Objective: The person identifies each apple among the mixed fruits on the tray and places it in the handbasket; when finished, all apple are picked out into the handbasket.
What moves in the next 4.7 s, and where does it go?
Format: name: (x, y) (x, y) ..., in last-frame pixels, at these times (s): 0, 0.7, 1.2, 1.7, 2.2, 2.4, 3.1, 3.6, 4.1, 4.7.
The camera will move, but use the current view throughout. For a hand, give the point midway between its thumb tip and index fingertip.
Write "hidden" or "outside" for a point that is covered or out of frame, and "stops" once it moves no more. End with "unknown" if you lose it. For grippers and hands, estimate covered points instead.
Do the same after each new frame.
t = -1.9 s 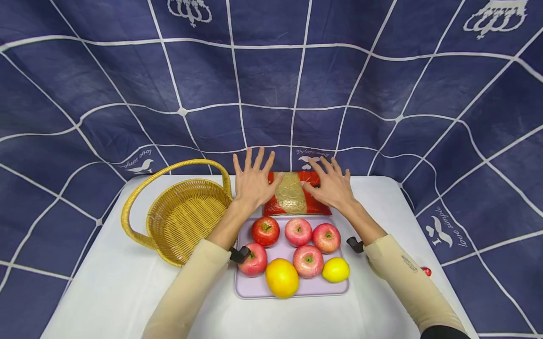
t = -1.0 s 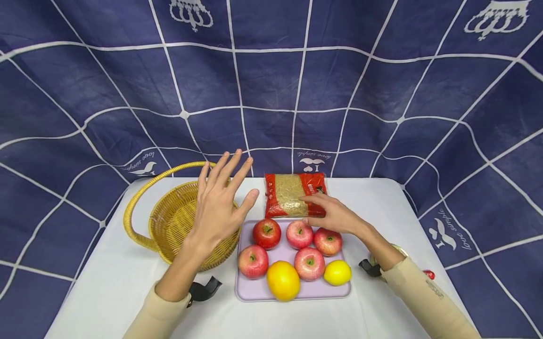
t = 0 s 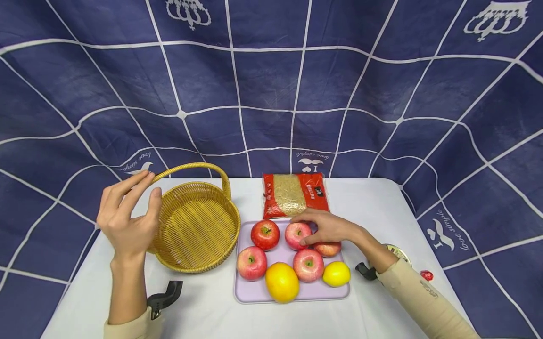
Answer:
pink apple: (298, 235) (297, 236) (297, 236) (297, 236) (297, 236) (297, 236) (296, 234) (294, 231) (293, 231) (288, 230)
left hand: (145, 180) (125, 195) (123, 200) stops
right hand: (293, 236) (291, 239) (288, 240) (288, 241) (288, 241) (288, 240) (285, 237) (285, 235) (283, 234) (277, 233)

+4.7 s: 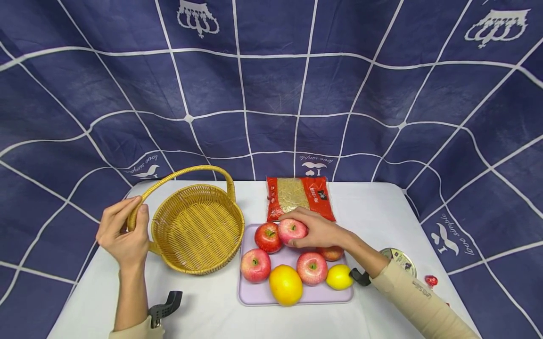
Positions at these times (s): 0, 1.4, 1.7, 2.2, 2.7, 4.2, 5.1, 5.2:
pink apple: (292, 232) (283, 227) (281, 226) (277, 225) (270, 224) (250, 222) (235, 221) (234, 221)
right hand: (281, 235) (272, 230) (270, 230) (266, 228) (258, 227) (237, 224) (221, 225) (220, 225)

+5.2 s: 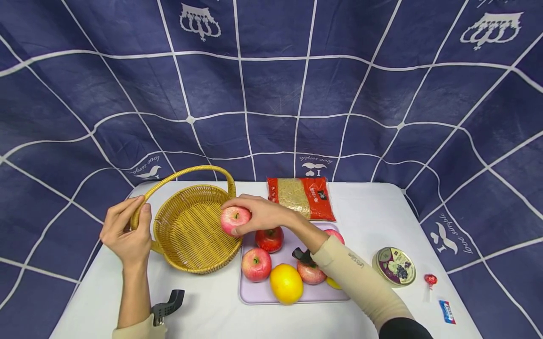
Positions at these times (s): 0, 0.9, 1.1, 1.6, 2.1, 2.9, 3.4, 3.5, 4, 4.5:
pink apple: (235, 220) (225, 219) (222, 218) (215, 218) (210, 217) (204, 215) (202, 214) (202, 214) (204, 211) (204, 210)
right hand: (221, 224) (211, 221) (207, 221) (200, 220) (196, 219) (189, 216) (187, 215) stops

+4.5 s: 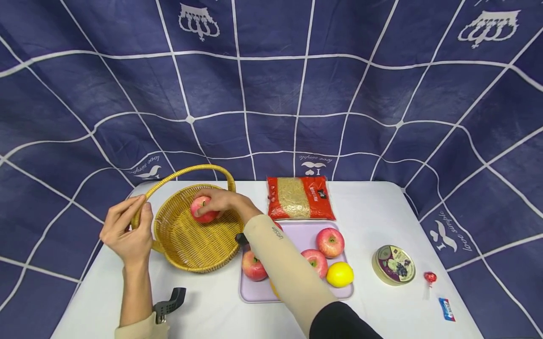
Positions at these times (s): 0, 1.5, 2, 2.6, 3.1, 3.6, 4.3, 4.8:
right hand: (188, 210) (190, 205) (190, 204) (190, 205) (191, 204) (197, 210) (213, 221) (238, 230)

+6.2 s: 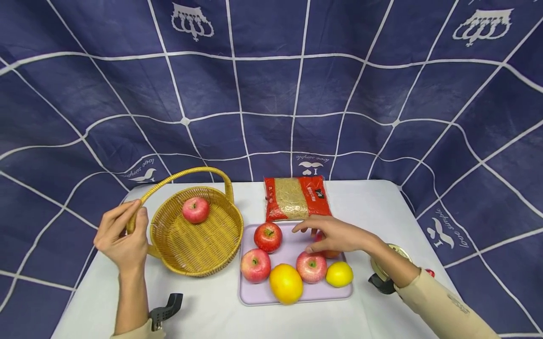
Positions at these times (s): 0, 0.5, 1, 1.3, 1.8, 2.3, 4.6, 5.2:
pink apple: (327, 245) (327, 245) (327, 245) (327, 245) (328, 241) (327, 242) (324, 232) (322, 231)
right hand: (298, 245) (311, 237) (322, 242) (323, 245) (321, 246) (320, 246) (318, 233) (316, 230)

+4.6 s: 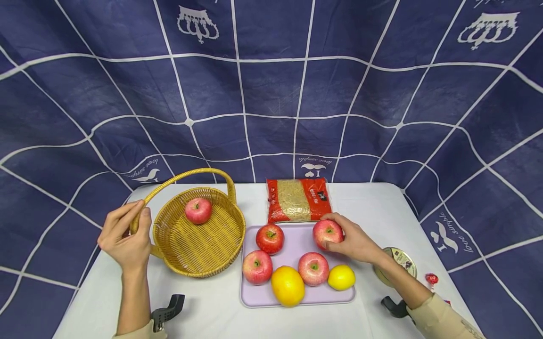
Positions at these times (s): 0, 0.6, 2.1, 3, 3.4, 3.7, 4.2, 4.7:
pink apple: (327, 234) (325, 233) (310, 232) (299, 228) (295, 227) (291, 227) (283, 227) (274, 227)
right hand: (320, 235) (319, 232) (303, 233) (291, 228) (287, 227) (283, 226) (274, 226) (265, 226)

